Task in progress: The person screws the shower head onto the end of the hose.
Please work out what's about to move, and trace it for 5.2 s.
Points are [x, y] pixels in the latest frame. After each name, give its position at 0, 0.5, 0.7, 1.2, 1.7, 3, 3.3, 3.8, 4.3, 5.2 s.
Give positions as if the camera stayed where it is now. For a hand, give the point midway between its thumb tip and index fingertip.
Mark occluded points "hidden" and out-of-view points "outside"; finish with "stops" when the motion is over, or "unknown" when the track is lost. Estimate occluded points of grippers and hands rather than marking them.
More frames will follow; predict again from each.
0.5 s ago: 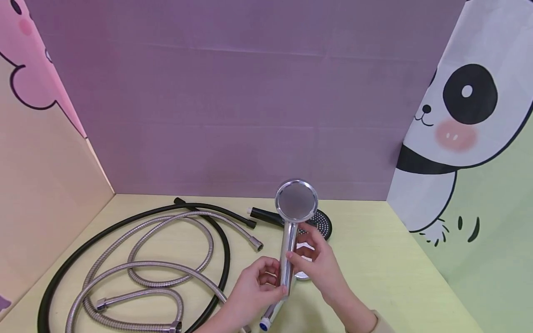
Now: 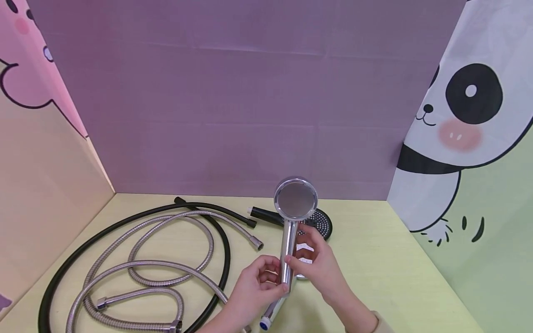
chrome shower head: [291, 225] [294, 227] [298, 226] [310, 228] [315, 228] [316, 228] [317, 228] [318, 226] [319, 218] [318, 204]
left hand: [279, 272] [274, 274] [267, 276] [246, 287] [236, 299] [227, 318] [226, 312] [229, 300] [238, 279] [246, 253]
right hand: [282, 239] [284, 241] [289, 240] [298, 242] [303, 242] [305, 242] [304, 242] [306, 240] [304, 231] [301, 216]

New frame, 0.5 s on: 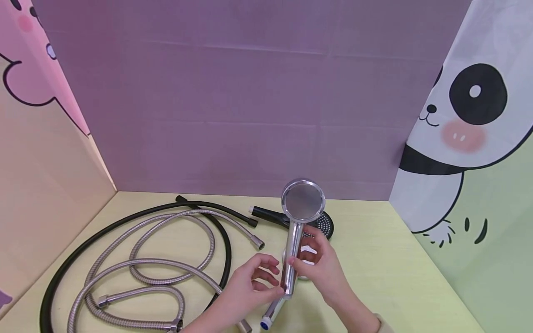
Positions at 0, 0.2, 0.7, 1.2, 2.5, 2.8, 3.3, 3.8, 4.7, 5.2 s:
chrome shower head: [296, 227] [300, 226] [311, 228] [317, 228] [318, 229] [318, 228] [320, 226] [320, 218] [319, 204] [320, 199]
left hand: [275, 274] [268, 276] [247, 287] [237, 299] [228, 317] [227, 311] [230, 299] [239, 279] [248, 252] [250, 246]
right hand: [286, 240] [290, 240] [299, 242] [304, 242] [306, 242] [306, 242] [308, 240] [305, 231] [302, 216] [302, 208]

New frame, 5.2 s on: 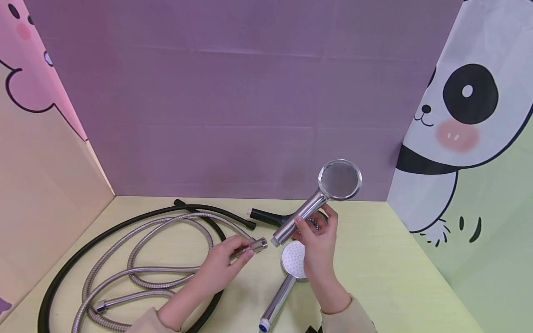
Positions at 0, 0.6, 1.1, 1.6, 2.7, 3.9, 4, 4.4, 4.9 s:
left hand: [248, 248] [252, 247] [254, 247] [256, 244] [257, 243] stops

